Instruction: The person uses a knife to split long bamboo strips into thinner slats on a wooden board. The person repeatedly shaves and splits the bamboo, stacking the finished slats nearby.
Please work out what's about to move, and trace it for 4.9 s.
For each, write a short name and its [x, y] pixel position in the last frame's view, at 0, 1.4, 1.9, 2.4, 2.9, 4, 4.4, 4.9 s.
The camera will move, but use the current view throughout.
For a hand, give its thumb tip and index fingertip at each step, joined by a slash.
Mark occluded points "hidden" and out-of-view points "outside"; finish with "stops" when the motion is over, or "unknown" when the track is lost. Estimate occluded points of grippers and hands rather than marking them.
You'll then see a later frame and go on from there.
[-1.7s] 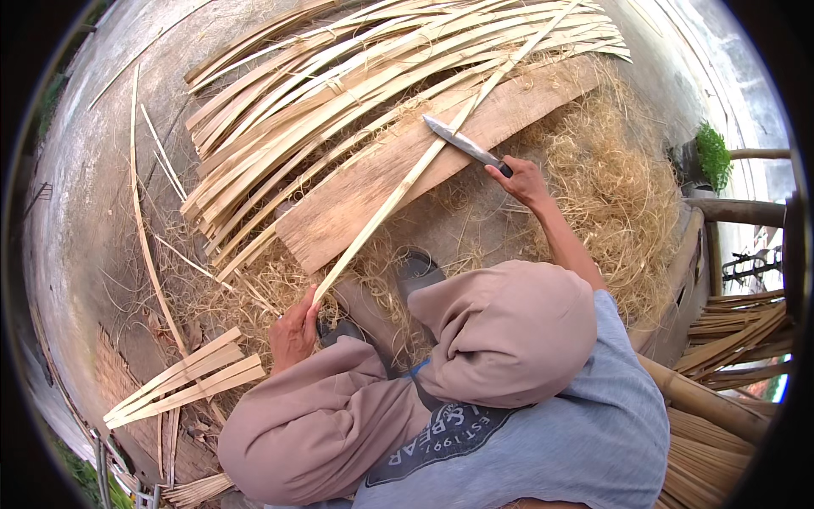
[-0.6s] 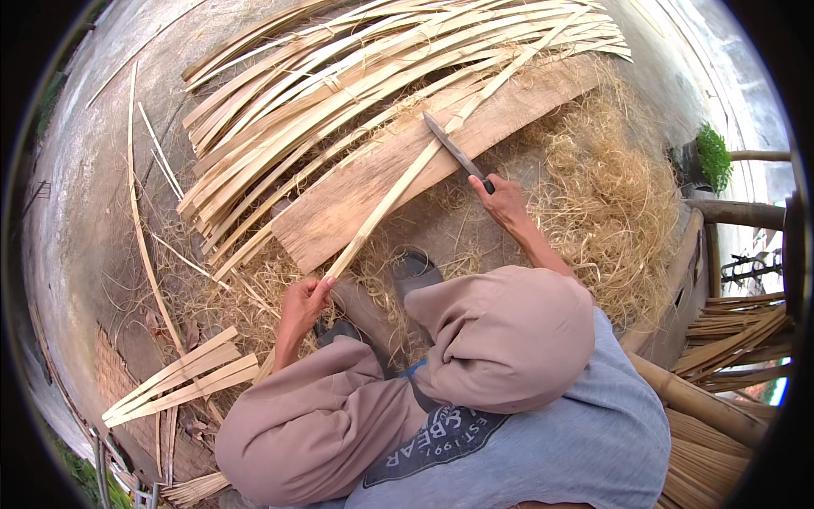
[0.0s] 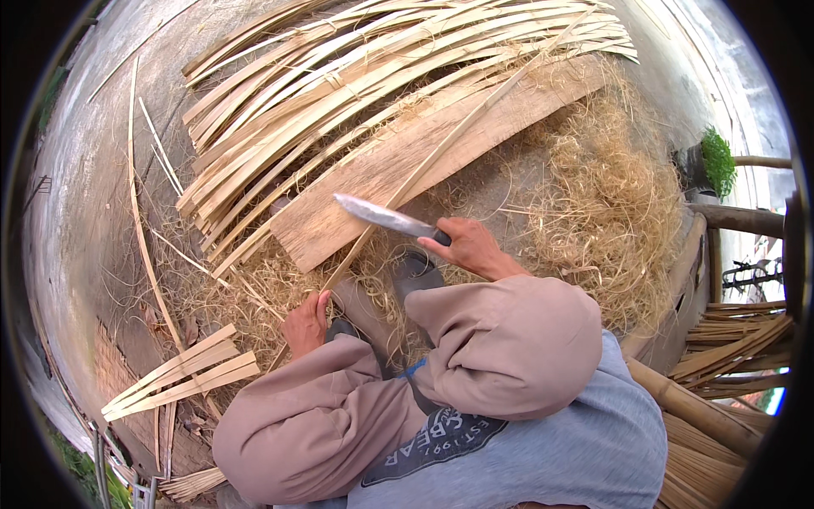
black-handled knife: [397, 221] [484, 141] [505, 141] [481, 187] [465, 199] [525, 139] [495, 143] [450, 172]
long bamboo strip: [432, 159] [423, 160] [421, 166] [407, 179] [406, 181] [436, 164] [442, 160] [431, 163]
left hand: [327, 294]/[317, 309] [286, 343]/[287, 357] [274, 346]/[272, 372] [260, 356]/[256, 385] [261, 352]/[255, 382] [299, 323]/[293, 350] [303, 330]/[296, 345] [284, 347]/[280, 362]
right hand: [421, 241]/[447, 237] [490, 152]/[508, 177] [508, 149]/[512, 162] [472, 203]/[476, 226] [467, 208]/[462, 229] [516, 170]/[523, 138] [511, 182]/[502, 150] [486, 196]/[468, 173]

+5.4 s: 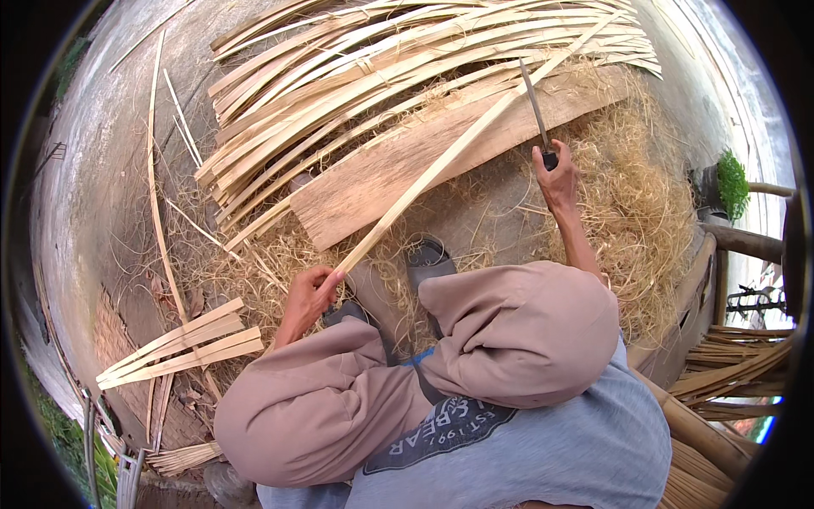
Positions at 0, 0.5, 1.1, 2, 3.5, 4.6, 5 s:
black-handled knife: [538, 117] [507, 148] [508, 175] [425, 236] [413, 237] [390, 249] [443, 191]
long bamboo strip: [452, 154] [446, 161] [450, 156] [454, 151] [465, 147] [470, 139] [475, 136]
left hand: [341, 273]/[340, 283] [330, 286]/[328, 309] [340, 270]/[339, 288] [330, 271]/[325, 289] [355, 259]/[346, 276] [362, 257]/[360, 244] [362, 246]/[363, 244]
right hand: [538, 148]/[550, 143] [504, 160]/[518, 178] [502, 183]/[500, 205] [456, 245]/[470, 257] [462, 266]/[447, 232] [427, 255]/[448, 250] [459, 219]/[479, 226]

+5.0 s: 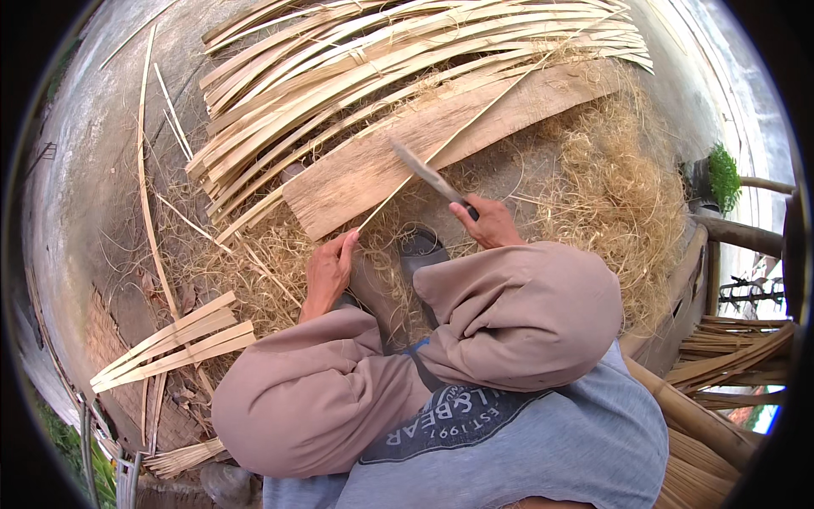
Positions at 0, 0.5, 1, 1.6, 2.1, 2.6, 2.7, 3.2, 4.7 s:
black-handled knife: [435, 179] [533, 127] [380, 259] [416, 168] [422, 158] [407, 160] [397, 170] [411, 154] [390, 178]
long bamboo strip: [468, 125] [464, 113] [458, 110] [477, 98] [454, 115] [454, 109] [453, 112] [448, 112] [446, 115]
left hand: [355, 235]/[356, 233] [352, 222]/[348, 215] [363, 136]/[351, 139] [474, 105]/[468, 108] [464, 111]/[471, 107] [469, 105]/[464, 105] [475, 103]/[466, 103] [474, 102]/[469, 99] [472, 103]/[459, 106]
right hand: [451, 207]/[472, 214] [527, 136]/[531, 157] [415, 267]/[422, 262] [417, 215]/[420, 205] [420, 214]/[425, 203] [406, 226]/[409, 213] [403, 225]/[406, 212] [418, 214]/[418, 211] [404, 228]/[401, 224]

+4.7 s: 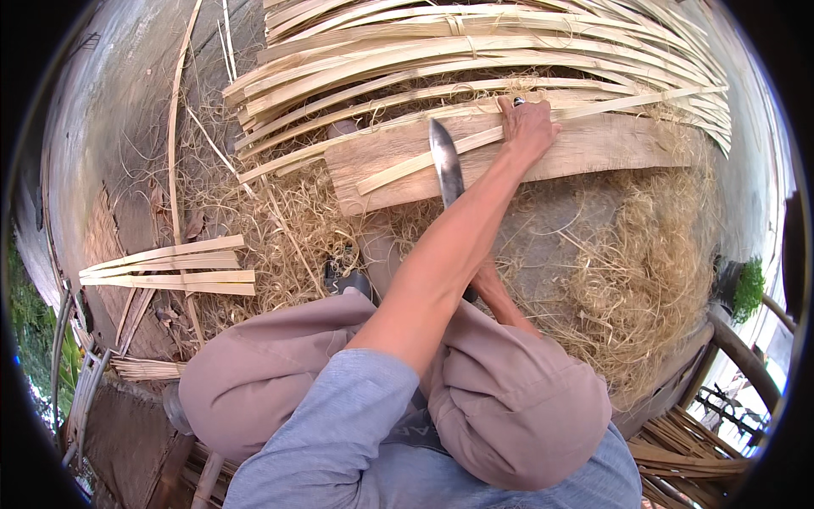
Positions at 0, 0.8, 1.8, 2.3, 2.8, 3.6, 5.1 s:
black-handled knife: [448, 172] [425, 194] [554, 233] [564, 175] [548, 165] [527, 146] [539, 151]
long bamboo strip: [528, 125] [527, 124] [562, 132] [481, 168] [490, 164] [490, 157] [475, 165]
left hand: [557, 123]/[543, 120] [558, 126]/[543, 122] [504, 117]/[481, 134] [318, 241]/[311, 221] [382, 220]/[375, 197] [372, 235]/[367, 237] [361, 234]/[347, 242]
right hand: [445, 230]/[443, 224] [435, 242]/[437, 242] [534, 254]/[528, 262] [554, 223]/[578, 194] [528, 203]/[544, 195] [527, 187]/[534, 204] [553, 189]/[569, 194]

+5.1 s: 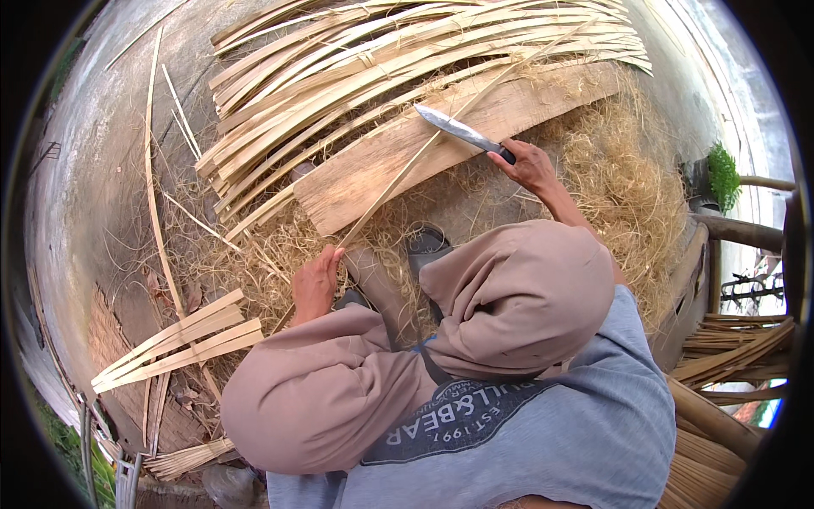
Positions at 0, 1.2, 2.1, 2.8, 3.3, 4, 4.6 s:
black-handled knife: [466, 134] [486, 133] [459, 159] [549, 117] [400, 212] [389, 220] [536, 118]
long bamboo strip: [413, 162] [400, 195] [415, 175] [400, 191] [409, 176] [406, 177] [405, 187]
left hand: [340, 255]/[331, 268] [362, 228]/[365, 235] [330, 271]/[327, 299] [300, 310]/[299, 318] [353, 252]/[349, 241] [336, 257]/[336, 277] [317, 286]/[321, 300]
right hand: [489, 159]/[506, 159] [490, 149]/[502, 167] [467, 192]/[483, 200] [539, 124]/[547, 146] [431, 234]/[449, 224] [425, 230]/[448, 228] [517, 133]/[529, 155]

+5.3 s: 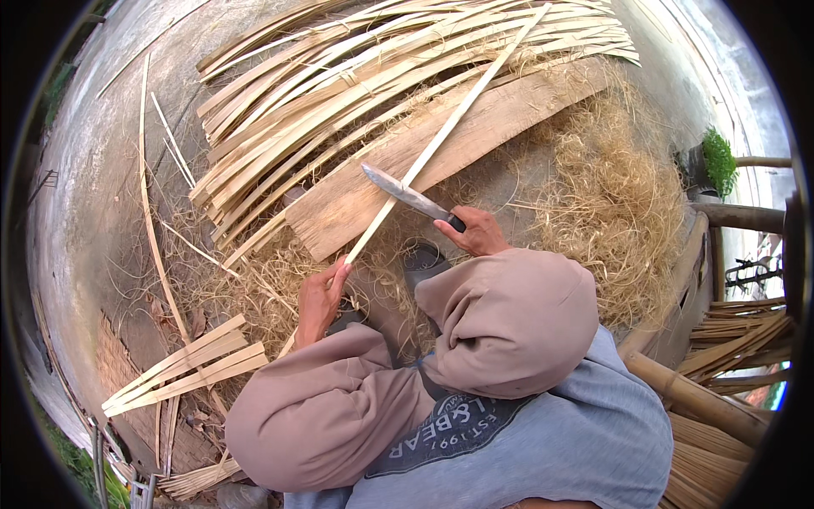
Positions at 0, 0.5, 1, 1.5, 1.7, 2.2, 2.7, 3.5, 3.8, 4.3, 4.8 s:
black-handled knife: [413, 199] [470, 156] [518, 122] [419, 179] [430, 188] [522, 126] [374, 243] [534, 126] [394, 227] [525, 136] [461, 169]
long bamboo strip: [404, 185] [401, 196] [379, 216] [381, 214] [389, 211] [382, 215] [378, 214] [380, 219] [384, 226] [378, 229] [373, 229]
left hand: [348, 267]/[345, 259] [334, 287]/[332, 283] [289, 333]/[283, 324] [366, 250]/[357, 238] [356, 258]/[353, 251] [291, 324]/[292, 318] [336, 280]/[327, 293] [337, 273]/[332, 273] [348, 273]/[340, 256] stops
right hand: [437, 232]/[458, 228] [480, 184]/[495, 195] [514, 137]/[526, 160] [442, 207]/[461, 220] [449, 212]/[472, 219] [520, 142]/[532, 164] [415, 248]/[437, 240] [522, 135]/[533, 159] [426, 244]/[447, 240] [522, 153]/[534, 175] [483, 194]/[498, 204]

